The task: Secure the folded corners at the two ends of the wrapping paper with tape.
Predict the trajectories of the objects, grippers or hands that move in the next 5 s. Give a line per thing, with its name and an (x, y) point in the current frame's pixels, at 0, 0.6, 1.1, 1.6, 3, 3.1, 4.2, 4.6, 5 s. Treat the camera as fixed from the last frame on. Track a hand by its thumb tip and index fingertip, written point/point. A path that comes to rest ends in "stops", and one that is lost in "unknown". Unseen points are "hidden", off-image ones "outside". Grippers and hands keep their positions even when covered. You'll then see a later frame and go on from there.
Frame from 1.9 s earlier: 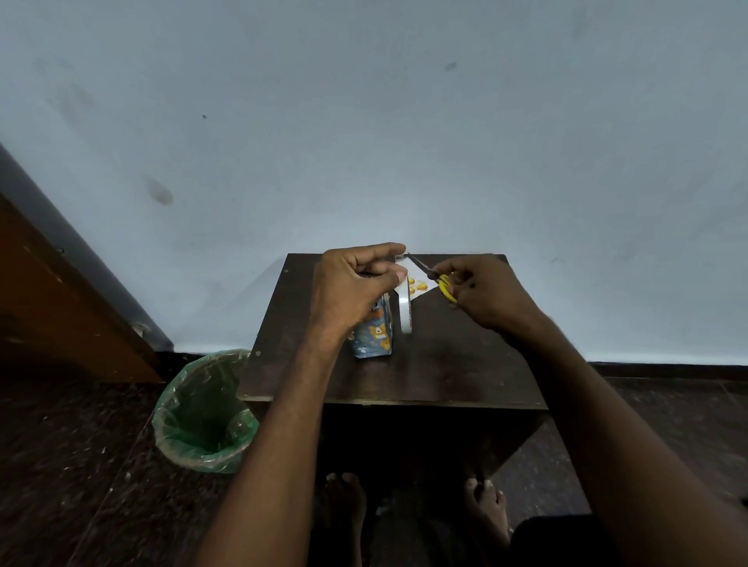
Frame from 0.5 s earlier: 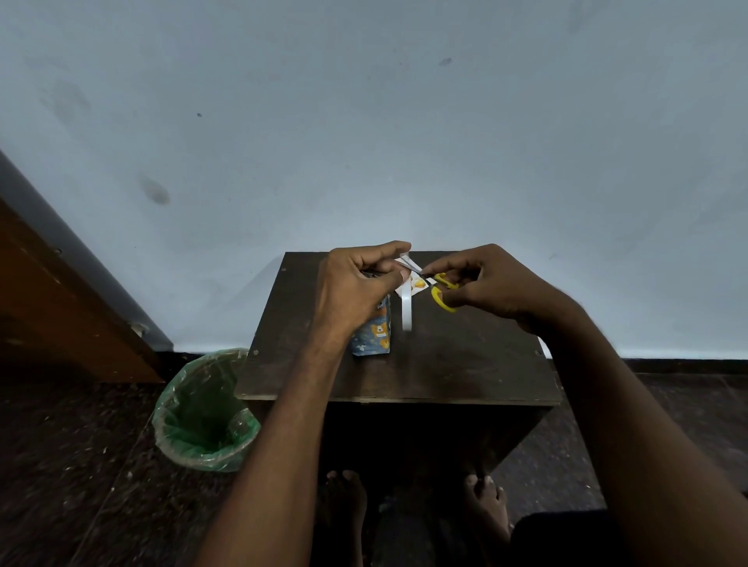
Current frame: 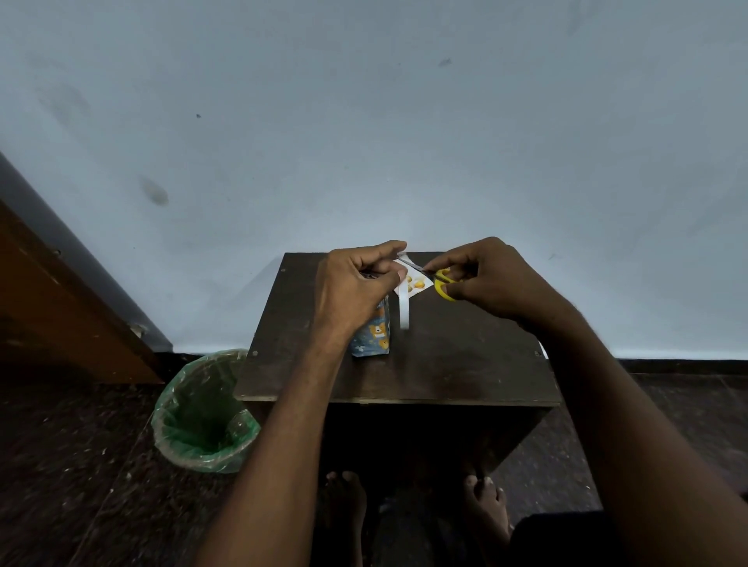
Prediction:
box wrapped in blue patterned paper: (374, 324) (374, 324) (374, 324) (374, 324) (368, 312) stops
yellow-handled scissors: (435, 277) (441, 323) (438, 331) (438, 331) hidden hidden hidden hidden hidden
small piece of clear tape: (402, 254) (390, 230) (387, 232) (378, 231) (354, 254) (352, 260) hidden hidden hidden
left hand: (397, 271)/(397, 244) (399, 274)/(386, 223) (405, 272)/(383, 227) (395, 276)/(376, 225) (344, 279)/(367, 273) (350, 287)/(367, 276) (353, 290)/(374, 274) (366, 281)/(360, 267) (355, 265)/(359, 257)
right hand: (447, 290)/(425, 269) (455, 323)/(447, 311) (414, 289)/(403, 287) (428, 273)/(412, 263) (390, 293)/(379, 290) (390, 292)/(383, 289) (390, 296)/(370, 293) (391, 297)/(368, 296) (383, 311)/(388, 282)

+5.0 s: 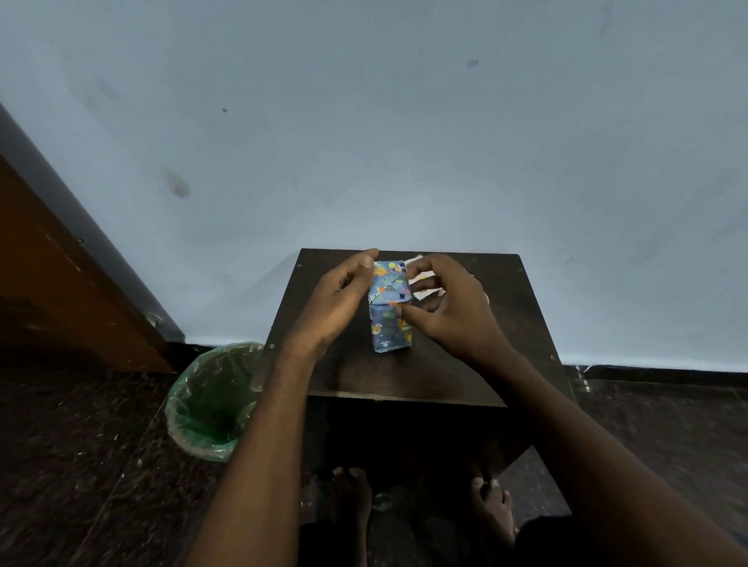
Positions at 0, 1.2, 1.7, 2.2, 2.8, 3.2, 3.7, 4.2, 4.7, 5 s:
box wrapped in blue patterned paper: (390, 305) (384, 311) (378, 306) (383, 308) (409, 294) (403, 300) (402, 306) (400, 312) (407, 314) (410, 314)
left hand: (376, 262)/(379, 254) (353, 265)/(383, 288) (335, 246)/(376, 273) (345, 250)/(386, 277) (387, 289)/(384, 261) (393, 293)/(389, 253) (403, 300)/(392, 262) (402, 288)/(389, 270) (406, 290)/(395, 273) (408, 292)/(393, 277)
right hand: (402, 308)/(408, 280) (398, 290)/(407, 272) (394, 296)/(400, 257) (400, 290)/(399, 276) (430, 268)/(397, 274) (427, 278)/(401, 279) (422, 287)/(402, 289) (424, 287)/(404, 292) (437, 287)/(415, 292) (436, 281)/(415, 290)

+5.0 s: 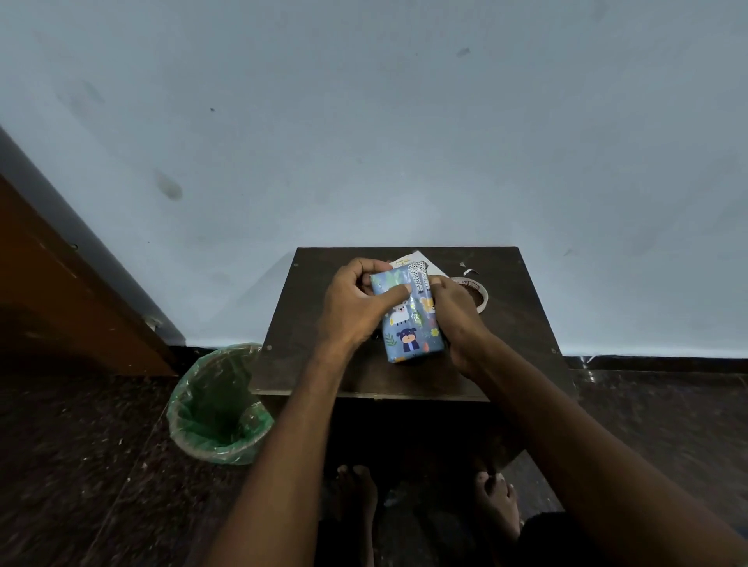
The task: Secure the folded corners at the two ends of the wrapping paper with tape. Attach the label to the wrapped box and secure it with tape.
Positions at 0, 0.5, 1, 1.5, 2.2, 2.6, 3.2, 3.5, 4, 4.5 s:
box wrapped in blue patterned paper: (407, 312) (392, 320) (386, 319) (386, 321) (386, 321) (397, 321) (386, 321) (386, 322) stops
white Happy Birthday label: (422, 264) (422, 264) (422, 264) (422, 264) (422, 264) (401, 262) (405, 261) (406, 263) (393, 256) (376, 295)
left hand: (405, 290)/(389, 275) (356, 290)/(353, 314) (361, 302)/(370, 295) (366, 306)/(371, 296) (364, 304)/(371, 298) (376, 277)/(390, 275) (370, 278)/(383, 276) (369, 281)/(378, 274) (375, 264)/(370, 251) (354, 296)/(352, 273)
right hand: (433, 277)/(412, 287) (407, 295)/(411, 300) (406, 296)/(404, 279) (397, 304)/(393, 301) (399, 284)/(397, 293) (412, 286)/(417, 272) (414, 283)/(428, 261) (417, 284)/(425, 249) (409, 256)/(411, 240) (407, 295)/(406, 275)

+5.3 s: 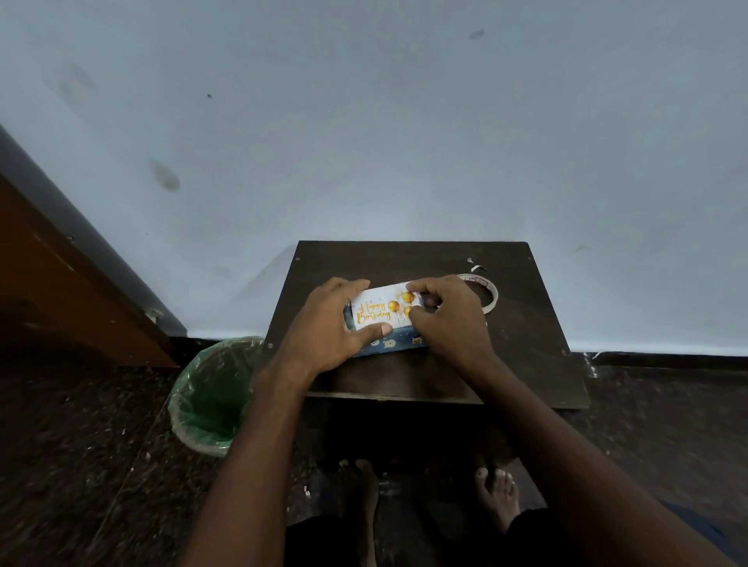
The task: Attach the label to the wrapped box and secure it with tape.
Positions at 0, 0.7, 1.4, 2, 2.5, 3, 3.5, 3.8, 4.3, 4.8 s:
roll of clear tape: (476, 293) (476, 293) (464, 297) (457, 268) (467, 261) (455, 284) (425, 289) (408, 292) (416, 290) (415, 290)
white Happy Birthday label: (387, 306) (388, 311) (403, 315) (402, 303) stops
left hand: (384, 323)/(366, 281) (379, 330)/(368, 284) (399, 284)/(383, 257) (416, 280)/(411, 249) (426, 261)/(426, 248) (411, 256)/(418, 252) (397, 271)/(401, 265) (389, 257)/(392, 257) (392, 259)/(390, 251) (395, 257)/(393, 253)
right hand: (416, 307)/(410, 285) (411, 309)/(408, 284) (468, 306)/(465, 307) (447, 266)/(443, 273) (455, 254)/(445, 231) (444, 260)/(436, 256) (436, 267)/(422, 257) (422, 271)/(414, 263) (413, 277)/(416, 271) (417, 280)/(418, 272)

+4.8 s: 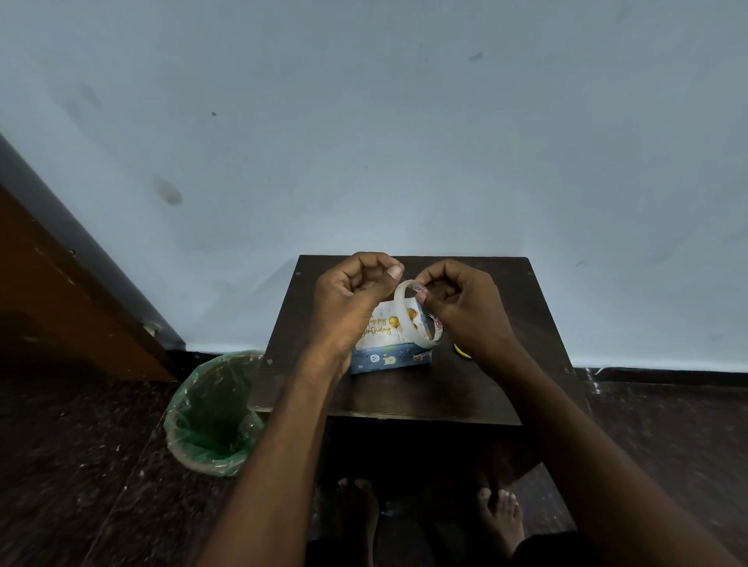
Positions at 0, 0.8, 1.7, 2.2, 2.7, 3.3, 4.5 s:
yellow-handled scissors: (460, 350) (460, 350) (462, 336) (490, 289) (496, 304) (489, 302) (473, 341)
roll of clear tape: (418, 313) (421, 316) (432, 313) (442, 315) (448, 320) (452, 321) (444, 317)
left hand: (397, 274)/(394, 269) (409, 285)/(402, 266) (421, 280)/(418, 261) (428, 286)/(430, 265) (445, 297)/(445, 268) (437, 300)/(450, 270) (438, 287)/(428, 247)
right hand: (418, 295)/(420, 288) (426, 300)/(427, 292) (474, 335)/(468, 321) (494, 300)/(480, 287) (493, 324)/(482, 299) (488, 315)/(474, 292) (496, 328)/(486, 319)

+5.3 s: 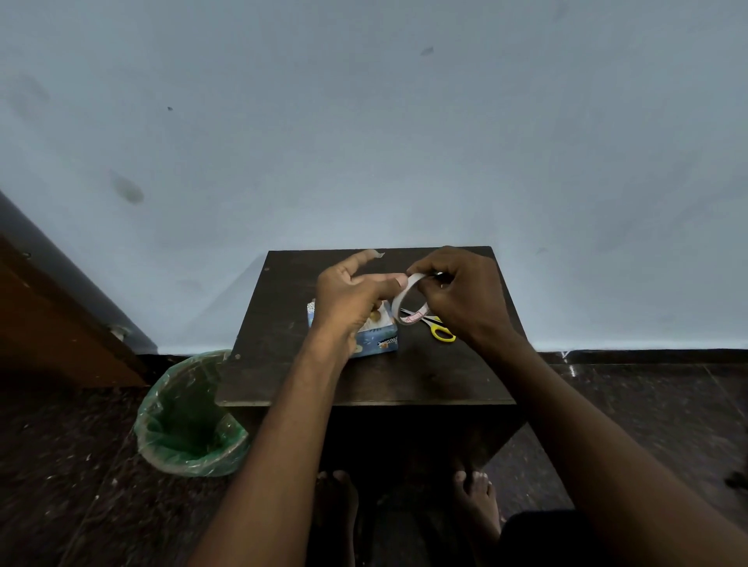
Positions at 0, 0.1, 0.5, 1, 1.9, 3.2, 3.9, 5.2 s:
white Happy Birthday label: (375, 316) (375, 316) (375, 316) (375, 316) (320, 319) (321, 318) (318, 319) (313, 321)
small piece of clear tape: (380, 255) (379, 256) (360, 283) (337, 290) (325, 298) (310, 287) (316, 295) (317, 299)
left hand: (405, 282)/(382, 255) (399, 284)/(380, 257) (341, 291)/(357, 275) (317, 295)/(334, 285) (293, 306)/(323, 296) (294, 298)/(308, 282) (303, 306)/(312, 292) (294, 314)/(319, 300)
right hand: (424, 280)/(409, 273) (422, 281)/(409, 275) (428, 291)/(416, 277) (420, 277)/(425, 273) (336, 294)/(320, 291) (329, 305)/(323, 298) (334, 306)/(327, 297) (333, 305)/(317, 297)

